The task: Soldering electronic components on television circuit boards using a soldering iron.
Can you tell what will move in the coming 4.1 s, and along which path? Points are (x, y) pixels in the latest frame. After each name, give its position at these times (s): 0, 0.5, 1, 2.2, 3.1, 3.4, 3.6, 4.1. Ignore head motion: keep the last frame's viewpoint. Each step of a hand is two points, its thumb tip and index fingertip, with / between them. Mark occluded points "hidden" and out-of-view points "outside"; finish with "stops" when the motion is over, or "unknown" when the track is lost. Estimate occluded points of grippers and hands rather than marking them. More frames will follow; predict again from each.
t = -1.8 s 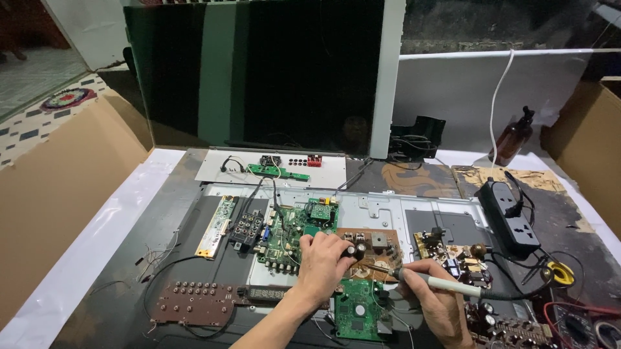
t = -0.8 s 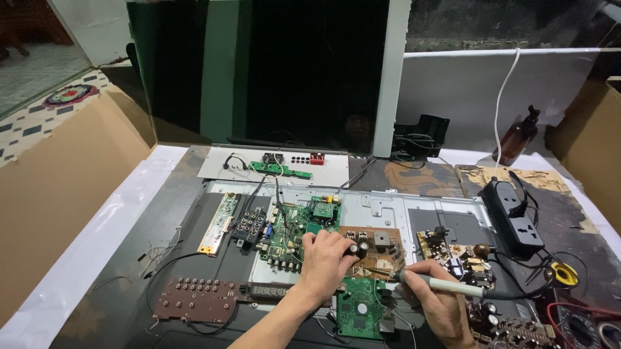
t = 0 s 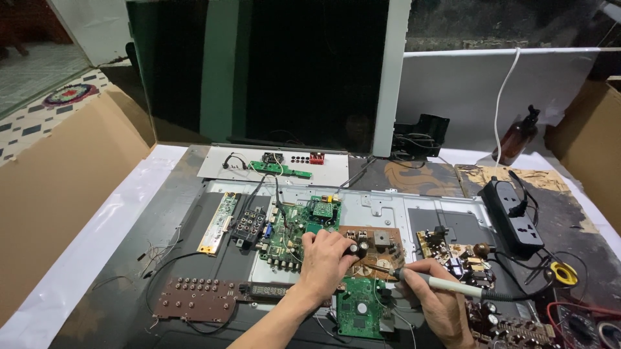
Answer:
white-handled soldering iron: (441, 283) (447, 282) (450, 281) (443, 277) (421, 281) stops
left hand: (357, 258)/(354, 246) (357, 257)/(354, 246) (358, 259)/(353, 246) (347, 281)/(342, 270) (343, 270)/(335, 273) stops
right hand: (408, 272)/(403, 272) (414, 270)/(408, 270) (421, 266)/(415, 269) (411, 268)/(406, 269) (392, 279)/(387, 269) stops

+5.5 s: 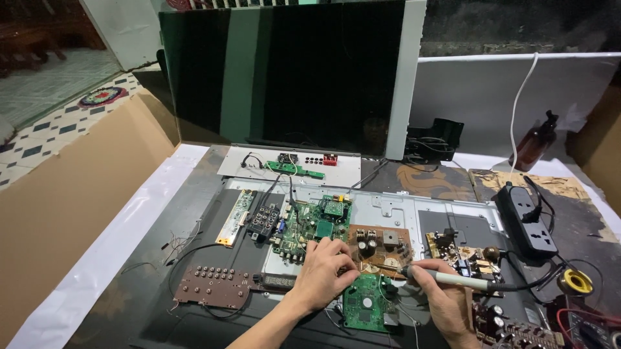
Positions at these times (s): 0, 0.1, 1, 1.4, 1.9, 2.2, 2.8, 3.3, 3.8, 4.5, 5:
white-handled soldering iron: (446, 278) (446, 278) (449, 280) (463, 281) (460, 281) (451, 279) (447, 278) (448, 277) (459, 278) stops
right hand: (416, 270)/(411, 266) (414, 271)/(410, 266) (418, 269)/(413, 269) (430, 268)/(426, 275) (429, 268)/(425, 278) (419, 270)/(415, 270) (415, 267)/(410, 267) (417, 267)/(412, 263) (429, 264)/(422, 261) (431, 265)/(424, 264) (429, 265)/(422, 268)

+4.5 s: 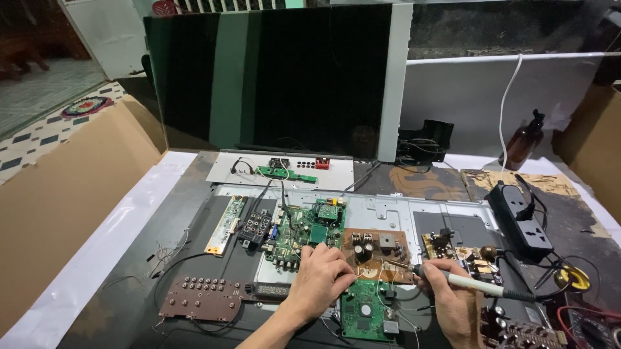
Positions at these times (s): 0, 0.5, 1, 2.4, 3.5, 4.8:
white-handled soldering iron: (459, 280) (458, 282) (459, 280) (446, 285) stops
right hand: (428, 267)/(421, 266) (427, 267)/(419, 270) (429, 266)/(422, 266) (413, 274)/(407, 273) stops

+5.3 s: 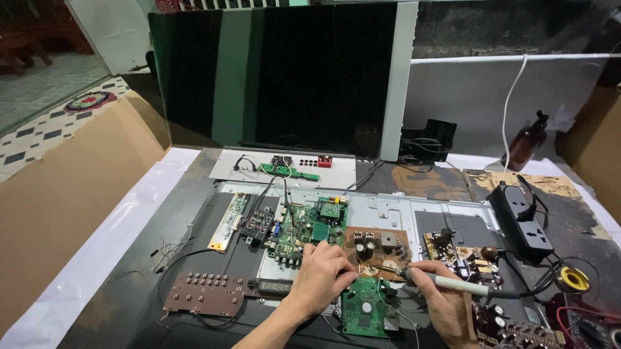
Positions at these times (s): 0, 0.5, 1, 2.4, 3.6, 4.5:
white-handled soldering iron: (446, 282) (458, 280) (458, 281) (457, 279) (459, 281) (448, 284)
right hand: (415, 271)/(409, 270) (427, 266)/(420, 263) (428, 267)/(421, 266) (426, 266)/(419, 264) (428, 267)/(421, 266) (415, 272)/(408, 270)

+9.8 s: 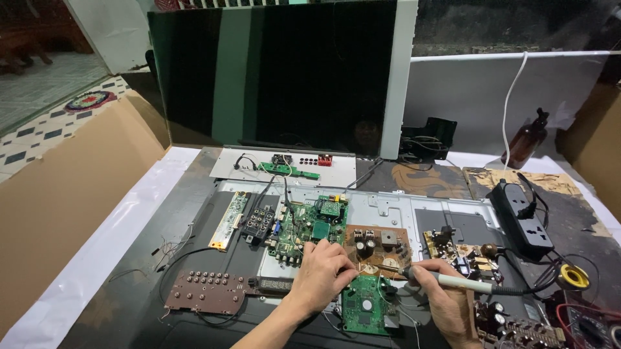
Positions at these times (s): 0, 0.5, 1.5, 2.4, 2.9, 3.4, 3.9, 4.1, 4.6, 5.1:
left hand: (359, 272)/(350, 274) (360, 273)/(351, 274) (360, 273)/(350, 274) (360, 273)/(350, 274) (360, 272)/(350, 274) (360, 273)/(350, 275) (360, 273)/(348, 274) (359, 274)/(346, 275) (366, 288)/(354, 274) (360, 298)/(356, 277)

